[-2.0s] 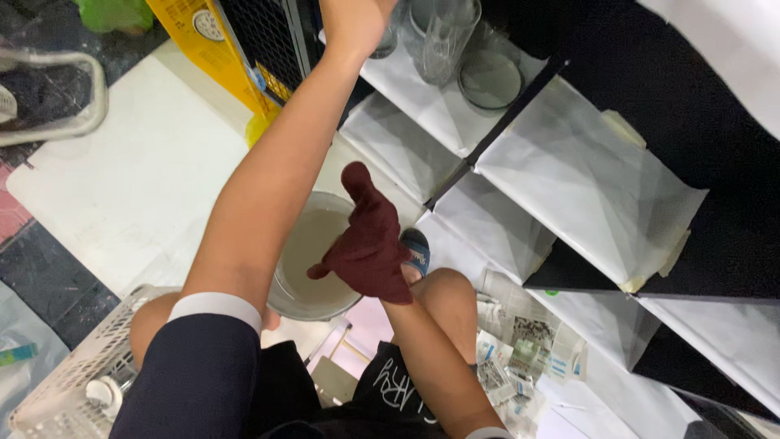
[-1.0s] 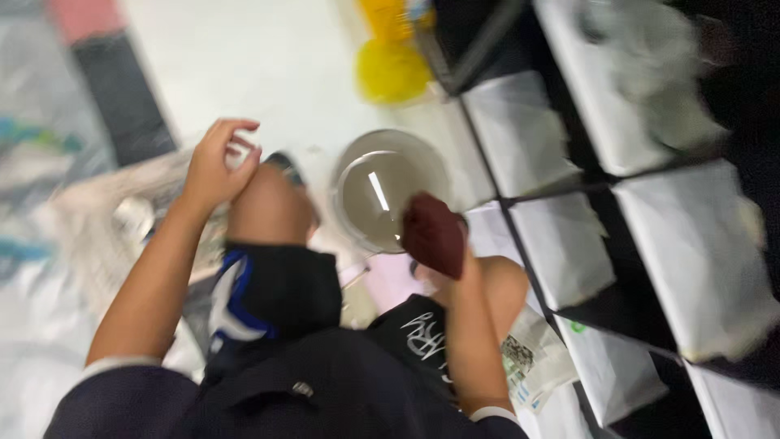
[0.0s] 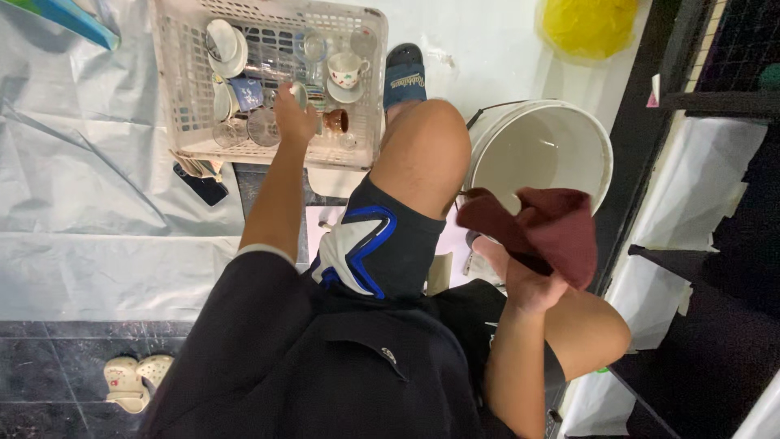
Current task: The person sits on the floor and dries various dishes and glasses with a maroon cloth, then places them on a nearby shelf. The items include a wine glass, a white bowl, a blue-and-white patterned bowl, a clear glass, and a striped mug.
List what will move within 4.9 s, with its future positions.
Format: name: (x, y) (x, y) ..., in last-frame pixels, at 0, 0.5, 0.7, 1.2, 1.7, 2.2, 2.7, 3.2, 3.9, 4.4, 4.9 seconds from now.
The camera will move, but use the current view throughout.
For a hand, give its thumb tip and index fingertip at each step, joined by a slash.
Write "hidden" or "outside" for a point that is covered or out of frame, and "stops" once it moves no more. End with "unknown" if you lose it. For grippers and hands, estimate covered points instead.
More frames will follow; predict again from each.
maroon cloth: (542, 229) (494, 234) (495, 232) (503, 234) (608, 266) (650, 241) (604, 190) (631, 211) (597, 202) (528, 242) (594, 197)
striped mug: (313, 96) (313, 96) (316, 103) (330, 82) (584, 79) (558, 171) (605, 196) (639, 197) (607, 207) (673, 250) (621, 187)
left hand: (314, 104)/(298, 86) (316, 111)/(302, 95) (325, 106)/(322, 105) (333, 90)/(325, 89) (509, 82)/(504, 78) (550, 118)/(535, 128) (590, 145)/(566, 150) (586, 173)/(582, 152) (597, 163)/(560, 184) (612, 222)/(627, 194) (613, 134)/(572, 169)
right hand: (513, 260)/(537, 219) (514, 255)/(493, 223) (520, 258)/(493, 225) (535, 267)/(528, 233) (633, 304)/(603, 266) (695, 265)/(684, 230) (574, 199)/(595, 175) (591, 195)/(608, 184) (561, 217)/(564, 208) (571, 213)/(567, 187) (560, 226)/(566, 214)

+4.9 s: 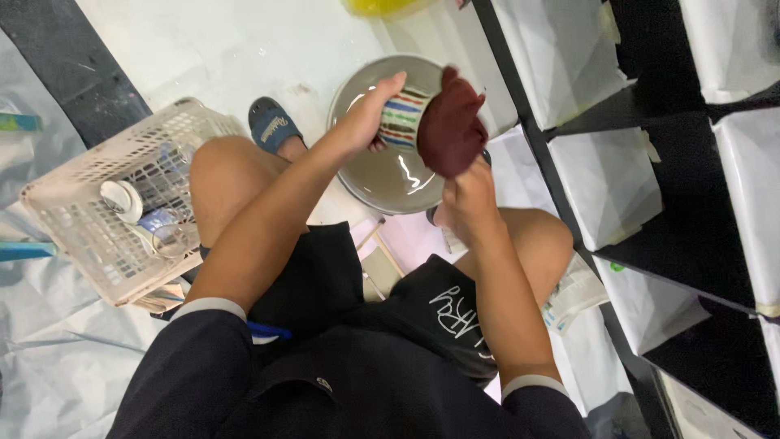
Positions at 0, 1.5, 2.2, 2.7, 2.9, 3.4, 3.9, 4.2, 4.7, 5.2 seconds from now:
maroon cloth: (452, 126) (428, 182) (527, 170) (466, 161) (456, 154) (487, 141) (433, 163) (464, 168) (456, 127) (431, 171)
striped mug: (405, 118) (421, 161) (447, 111) (479, 131) (457, 143) (440, 115) (447, 135) (473, 151) (442, 140) (442, 147)
left hand: (398, 73)/(405, 120) (425, 122)/(417, 136) (407, 145)/(424, 83) (437, 168)/(448, 87) (435, 172)/(454, 100) (410, 123)/(411, 71) (442, 152)/(432, 104) (446, 166)/(441, 104) (414, 104)/(415, 123) (439, 148)/(422, 115)
right hand: (448, 169)/(439, 157) (426, 178)/(414, 166) (495, 162)/(525, 132) (446, 159)/(465, 111) (440, 158)/(453, 111) (441, 171)/(500, 118) (418, 171)/(439, 119) (421, 150)/(444, 115) (408, 171)/(431, 125) (403, 180)/(421, 138)

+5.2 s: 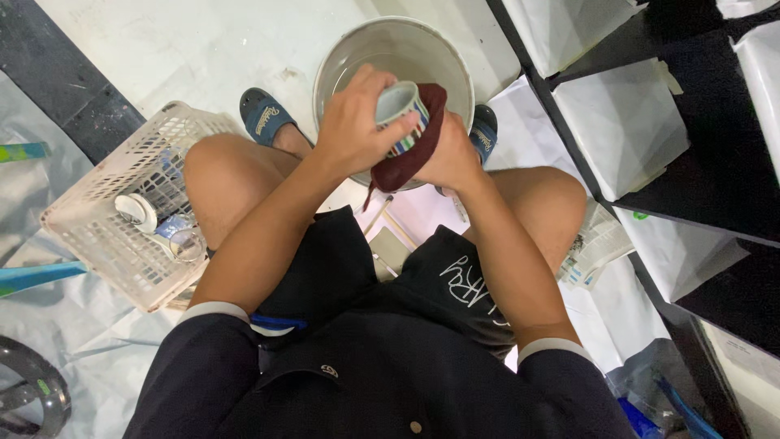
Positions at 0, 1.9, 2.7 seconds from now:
maroon cloth: (417, 144) (476, 106) (257, 281)
striped mug: (402, 118) hidden (230, 102)
left hand: (417, 119)/(397, 85) outside (201, 225)/(186, 222)
right hand: (388, 158)/(402, 110) (453, 150)/(483, 104) (244, 303)/(230, 248)

